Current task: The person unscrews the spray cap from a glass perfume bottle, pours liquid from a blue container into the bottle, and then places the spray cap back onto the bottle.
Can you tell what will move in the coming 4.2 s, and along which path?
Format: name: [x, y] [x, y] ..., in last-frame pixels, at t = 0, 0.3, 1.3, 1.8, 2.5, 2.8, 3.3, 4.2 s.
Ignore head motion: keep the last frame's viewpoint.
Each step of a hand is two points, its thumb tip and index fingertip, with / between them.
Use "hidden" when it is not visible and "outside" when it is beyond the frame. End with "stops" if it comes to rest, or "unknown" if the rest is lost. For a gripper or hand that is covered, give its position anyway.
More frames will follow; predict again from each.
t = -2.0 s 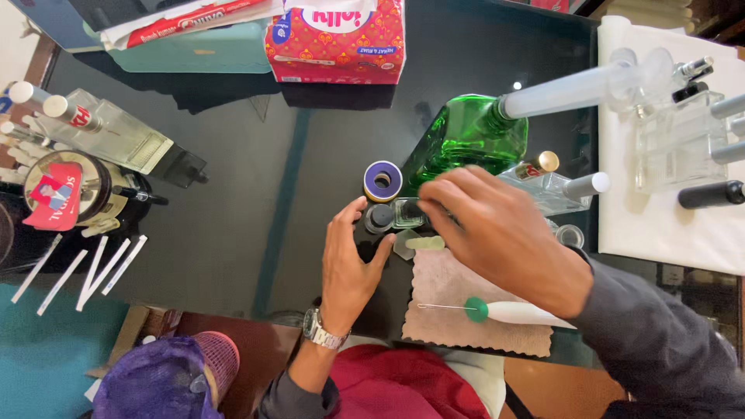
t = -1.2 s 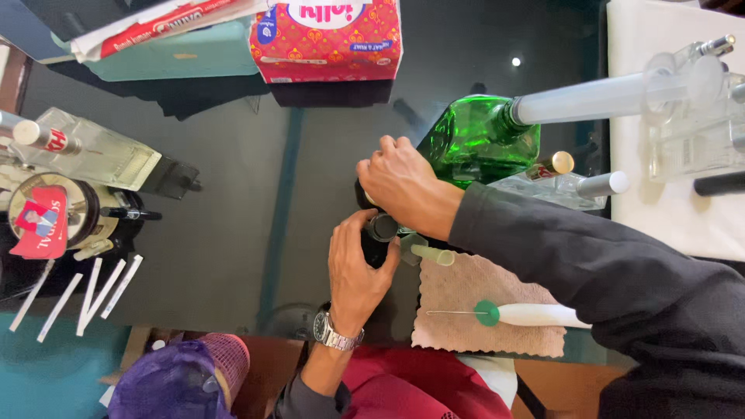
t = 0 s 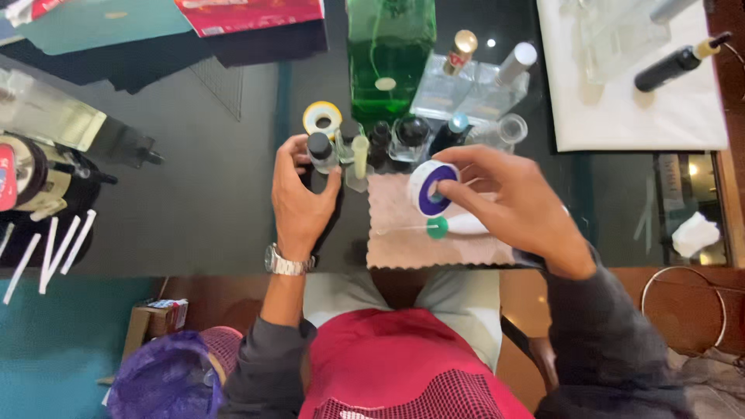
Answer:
purple spool of white thread-seal tape: [436, 190] [443, 194] [466, 206] [469, 203] [482, 201] [459, 247] [443, 247] [379, 225]
white plastic tape cover ring: [432, 187] [443, 192] [466, 204] [469, 201] [481, 199] [458, 242] [443, 245] [379, 224]
small clear glass perfume bottle: [325, 158] [334, 165] [380, 211] [404, 214] [420, 212] [423, 213] stops
black bottle cap: [319, 145] [330, 151] [381, 197] [410, 206] [429, 198] [430, 198] [430, 198] [444, 198]
left hand: [337, 170]/[306, 138] [346, 176]/[317, 153] [395, 221]/[364, 193] [424, 224]/[393, 193] [436, 229]/[417, 187] [449, 261]/[437, 234] [430, 247]/[425, 225] [411, 232]/[397, 206]
right hand: [445, 187]/[439, 158] [448, 195]/[450, 172] [480, 190]/[471, 178] [487, 187]/[475, 175] [499, 201]/[497, 175] [471, 246]/[473, 217] [461, 254]/[457, 216] [421, 206]/[436, 188]

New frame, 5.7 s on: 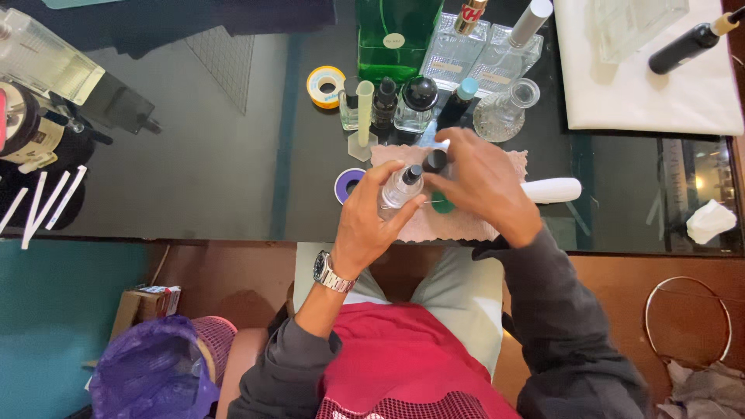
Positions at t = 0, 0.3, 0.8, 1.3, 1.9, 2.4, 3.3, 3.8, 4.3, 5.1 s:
black spray pump with dip tube: [412, 175] [413, 177] [419, 180] [419, 179] [418, 181] [418, 181] [423, 178] stops
left hand: [423, 198]/[400, 163] [427, 202]/[402, 165] [422, 203]/[407, 166] [421, 202]/[405, 166] [421, 203]/[410, 166] [419, 202]/[409, 165] [424, 204]/[416, 157] stops
right hand: [427, 177]/[436, 139] [422, 187]/[424, 151] [409, 192]/[410, 167] [408, 189]/[408, 168] [405, 193]/[413, 167] [403, 193]/[424, 171] [408, 184]/[413, 174] [410, 187]/[406, 170] [411, 185]/[414, 170] [415, 193]/[411, 171]

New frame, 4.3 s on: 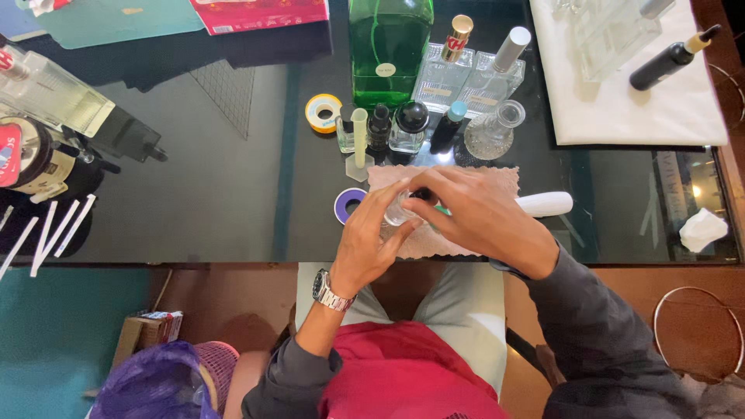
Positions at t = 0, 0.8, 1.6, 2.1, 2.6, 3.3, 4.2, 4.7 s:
black spray pump with dip tube: [421, 193] [422, 196] [474, 187] [449, 193] [436, 150] [428, 153] stops
left hand: [421, 222]/[409, 180] [419, 222]/[407, 180] [423, 220]/[404, 182] [420, 215]/[398, 183] [418, 213]/[395, 180] [415, 213]/[393, 181] [364, 224]/[342, 184] [367, 229]/[343, 184]
right hand: [407, 205]/[409, 190] [410, 212]/[406, 191] [467, 199]/[469, 176] [449, 205]/[456, 174] [434, 166]/[440, 133] [432, 168]/[438, 135] [466, 189]/[477, 200] [454, 222]/[445, 199]

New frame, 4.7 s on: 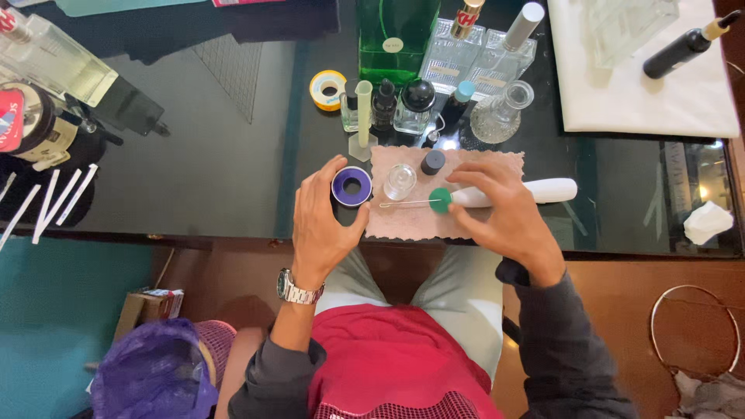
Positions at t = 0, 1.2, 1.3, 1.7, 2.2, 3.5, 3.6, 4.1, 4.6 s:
purple spool of white thread-seal tape: [352, 186] [413, 218] [411, 218] [411, 219] [414, 219] [410, 208] [410, 207] [408, 206] [408, 213]
white plastic tape cover ring: [352, 186] [413, 218] [411, 218] [411, 218] [414, 218] [408, 205] [408, 204] [405, 203] [405, 210]
left hand: [367, 207]/[344, 160] [394, 214]/[389, 187] [392, 209]/[390, 186] [392, 212]/[385, 186] [395, 218]/[388, 192] stops
right hand: [454, 203]/[447, 179] [427, 215]/[429, 184] [426, 213]/[428, 184] [426, 217]/[429, 188] [426, 215]/[433, 192] [402, 230]/[408, 214] [402, 230]/[409, 215] [400, 228]/[407, 213] [404, 236]/[408, 217]

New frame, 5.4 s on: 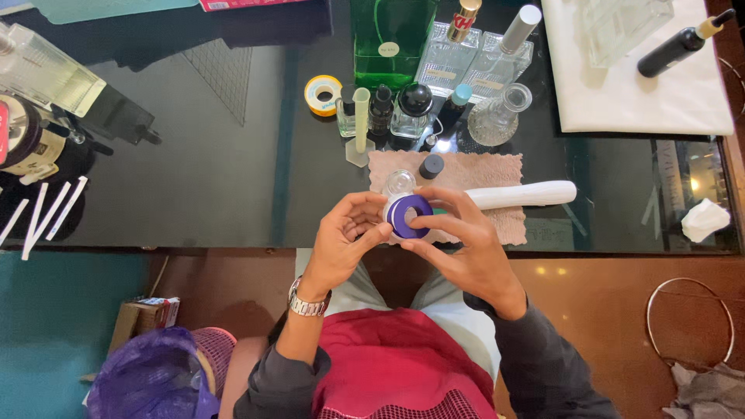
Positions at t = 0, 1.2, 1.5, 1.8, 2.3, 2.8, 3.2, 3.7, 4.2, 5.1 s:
purple spool of white thread-seal tape: [411, 216] [439, 206] [440, 205] [443, 202] [434, 215] [429, 216] [428, 215] [430, 214] [434, 212] [439, 217]
white plastic tape cover ring: [405, 214] [354, 197] [356, 205] stops
left hand: [391, 227]/[386, 200] [340, 203]/[336, 186] [353, 206]/[342, 190] [340, 195]/[332, 176] [437, 239]/[433, 213] [432, 234]/[418, 204] [421, 225]/[416, 212] [411, 220]/[409, 224] stops
right hand: [404, 242]/[408, 225] [449, 220]/[453, 177] [455, 203]/[446, 170] [460, 201]/[447, 179] [452, 198]/[436, 183] [421, 243]/[429, 190] [416, 243]/[427, 188] [420, 230]/[431, 185] [419, 230]/[433, 185] [432, 230]/[427, 193]

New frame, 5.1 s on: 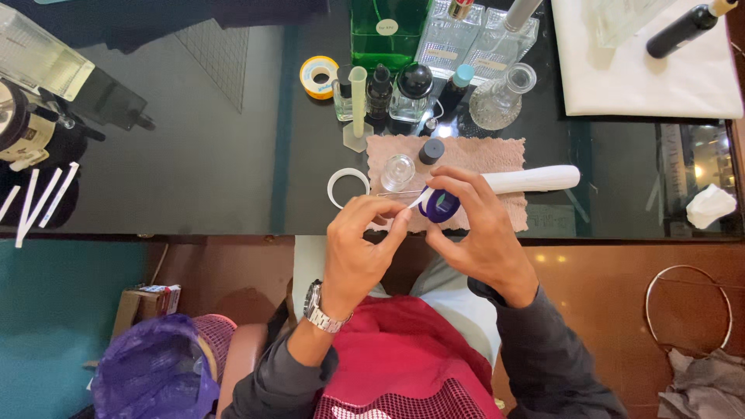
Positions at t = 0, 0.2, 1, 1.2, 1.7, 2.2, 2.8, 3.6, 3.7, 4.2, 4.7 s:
purple spool of white thread-seal tape: [439, 204] [441, 206] [437, 222] [435, 224] [446, 215] [449, 213] [451, 211] [451, 212] [451, 212] [461, 206] [451, 217]
left hand: [406, 210]/[404, 212] [410, 219]/[407, 219] [398, 212]/[397, 224] [393, 209]/[391, 222] [413, 216]/[404, 195] [418, 210]/[418, 202] [417, 202]/[411, 202] [417, 200]/[414, 199] [416, 200]/[412, 199] [410, 195]/[407, 186] [412, 193]/[407, 195]
right hand: [431, 217]/[426, 179] [438, 220]/[424, 188] [423, 210]/[412, 203] [415, 215]/[409, 201] [422, 206]/[418, 204] [428, 204]/[425, 204] [427, 201]/[425, 201] [427, 202]/[423, 202] [428, 201]/[424, 201] [430, 195]/[428, 197] [424, 205]/[420, 202]

